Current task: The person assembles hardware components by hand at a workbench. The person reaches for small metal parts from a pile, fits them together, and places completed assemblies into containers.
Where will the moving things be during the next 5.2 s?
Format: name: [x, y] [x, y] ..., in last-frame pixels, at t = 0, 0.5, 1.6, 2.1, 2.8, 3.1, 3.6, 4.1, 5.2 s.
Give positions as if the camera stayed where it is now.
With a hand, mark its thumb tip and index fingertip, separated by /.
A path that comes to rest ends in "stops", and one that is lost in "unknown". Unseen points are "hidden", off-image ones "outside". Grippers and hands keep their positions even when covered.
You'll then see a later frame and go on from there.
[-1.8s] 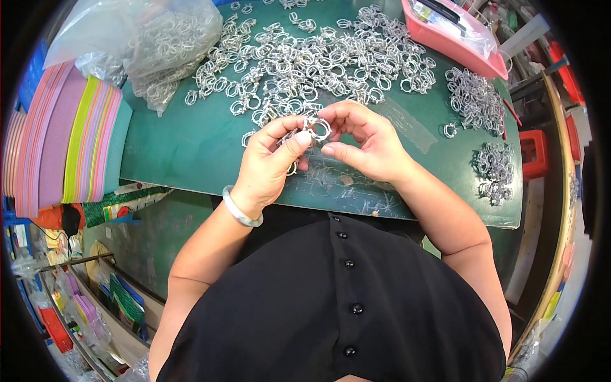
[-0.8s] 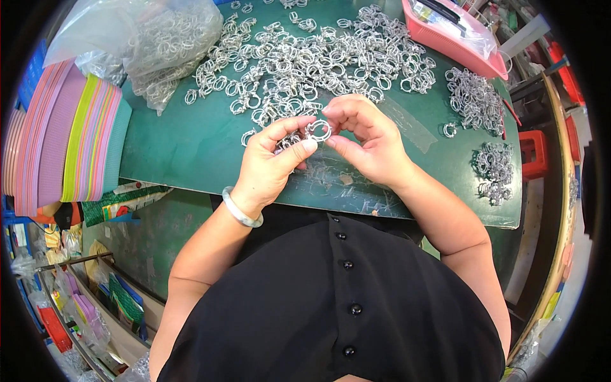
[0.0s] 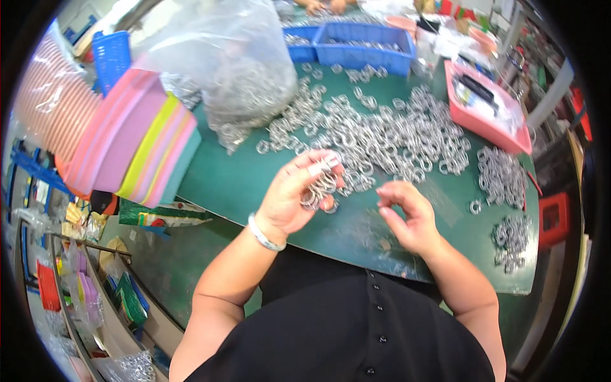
left hand: [316, 163]/[330, 153] outside [356, 172]/[355, 149] [361, 193]/[363, 178] [359, 206]/[371, 179] [375, 208]/[369, 189] [366, 202]/[368, 182] [363, 201]/[369, 177] [363, 202]/[363, 165]
right hand: [383, 211]/[382, 193] [381, 210]/[378, 200] [379, 203]/[379, 195] [380, 201]/[380, 189] [384, 196]/[375, 190] [380, 202]/[377, 187] [382, 203]/[387, 173] [389, 195]/[382, 182] [382, 204]/[379, 182]

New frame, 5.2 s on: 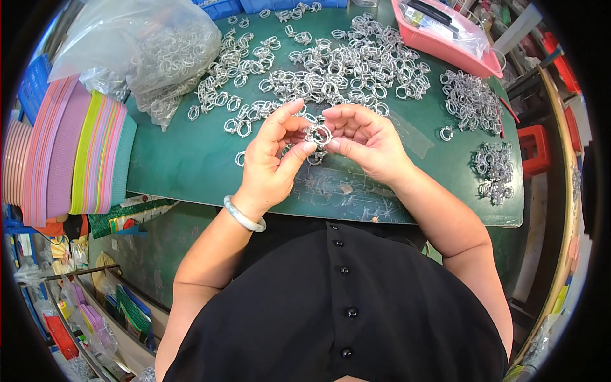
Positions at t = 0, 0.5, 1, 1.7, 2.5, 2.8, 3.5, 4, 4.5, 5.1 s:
silver metal ring clamp: [319, 136] [316, 136] [275, 145] hidden hidden hidden hidden hidden hidden hidden
left hand: [310, 145]/[300, 102] [306, 144]/[308, 112] [263, 135]/[277, 112] [309, 154]/[306, 127] [306, 149]/[307, 125] [305, 153]/[307, 125] [309, 155]/[297, 110] [315, 157]/[302, 110] [241, 129]/[261, 129] [314, 162]/[309, 138]
right hand: [333, 143]/[324, 118] [331, 148]/[322, 117] [325, 152]/[322, 135] [321, 154]/[319, 144] [325, 147]/[320, 132] [327, 147]/[325, 136] [331, 146]/[328, 124] [332, 148]/[323, 121] [334, 156]/[326, 147] [328, 151]/[324, 134]

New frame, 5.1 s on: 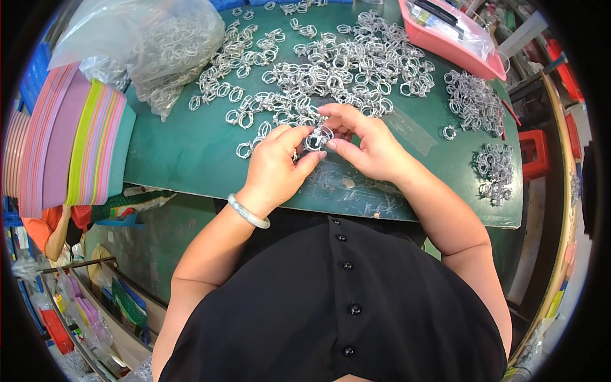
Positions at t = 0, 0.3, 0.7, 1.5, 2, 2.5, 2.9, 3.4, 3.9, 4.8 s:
bunch of silver ring clamps: hidden hidden hidden [299, 141] [293, 140] [296, 137] [284, 145] [283, 160] hidden hidden
silver metal ring clamp: [318, 138] [321, 138] [320, 134] [330, 130] [330, 132] [331, 130] [431, 71] [467, 76] hidden hidden
left hand: [316, 155]/[312, 130] [316, 153]/[314, 131] [315, 148]/[314, 125] [322, 143]/[333, 111] [322, 143]/[332, 116] [323, 139]/[330, 117] [297, 141]/[303, 121] [291, 134]/[304, 124] [301, 140]/[311, 130] [327, 136]/[336, 119]
right hand: [332, 144]/[328, 127] [335, 145]/[326, 129] [336, 138]/[328, 122] [340, 125]/[321, 119] [345, 117]/[328, 123] [342, 119]/[333, 126] [434, 71]/[434, 70] [467, 76]/[471, 69] [379, 96]/[379, 90] [353, 133]/[349, 134]

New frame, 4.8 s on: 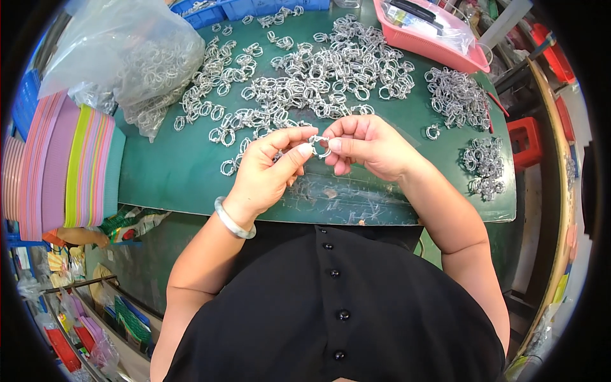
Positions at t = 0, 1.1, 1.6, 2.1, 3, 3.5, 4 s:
bunch of silver ring clamps: hidden hidden hidden [290, 172] [293, 160] [288, 162] [289, 166]
left hand: [306, 149]/[314, 132] [304, 143]/[311, 130] [303, 148]/[308, 128] [292, 140]/[313, 134] [312, 164]/[316, 138] [312, 167]/[314, 139] [291, 147]/[300, 130]
right hand: [331, 144]/[327, 145] [328, 148]/[326, 147] [327, 152]/[329, 133] [328, 150]/[321, 138] [365, 124]/[358, 103] [365, 115]/[365, 102] [356, 127]/[354, 115]

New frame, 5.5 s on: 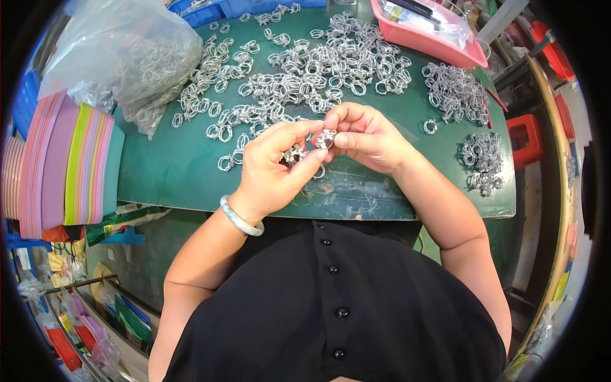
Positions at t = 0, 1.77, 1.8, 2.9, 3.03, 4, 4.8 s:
bunch of silver ring clamps: [292, 156] [278, 153] [278, 153] [270, 160] [267, 154] [277, 164] [283, 159]
silver metal ring clamp: [326, 139] [317, 145] [316, 145] [281, 135] [269, 139] hidden hidden
silver metal ring clamp: [317, 170] [317, 170] [317, 170] [317, 170] [316, 170] [320, 142] [317, 140]
left hand: [320, 153]/[321, 125] [309, 143]/[307, 151] [308, 142]/[307, 149] [260, 140]/[276, 124] [247, 133]/[267, 112] [303, 151]/[309, 161] [306, 157]/[306, 135]
right hand: [340, 137]/[330, 128] [327, 146]/[317, 132] [326, 148]/[317, 131] [326, 164]/[317, 139] [323, 179]/[319, 156] [324, 155]/[324, 131] [326, 153]/[323, 124]

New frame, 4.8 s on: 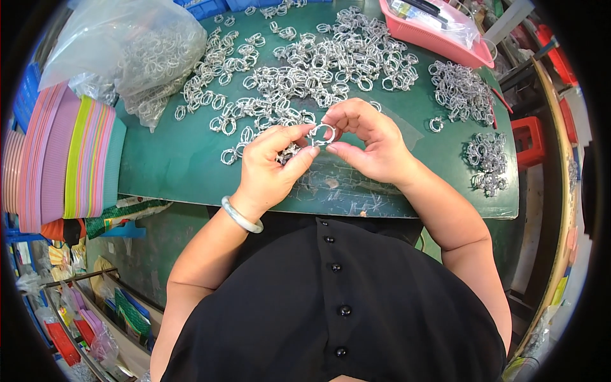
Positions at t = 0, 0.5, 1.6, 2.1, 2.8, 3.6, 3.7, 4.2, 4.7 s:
bunch of silver ring clamps: [287, 153] [285, 149] [233, 96] hidden hidden hidden hidden hidden hidden
silver metal ring clamp: [374, 107] [374, 107] [374, 107] [374, 107] [369, 110] [325, 131] [325, 130] [324, 132] [320, 136]
left hand: [311, 151]/[311, 129] [312, 147]/[313, 130] [229, 79]/[240, 75] unknown
right hand: [332, 148]/[329, 119] [334, 145]/[330, 119] [342, 150]/[334, 138] [352, 110]/[347, 104] [378, 117]/[374, 104] [336, 141]/[333, 114] [339, 134]/[333, 109] [338, 129]/[328, 125] [334, 140]/[329, 129]

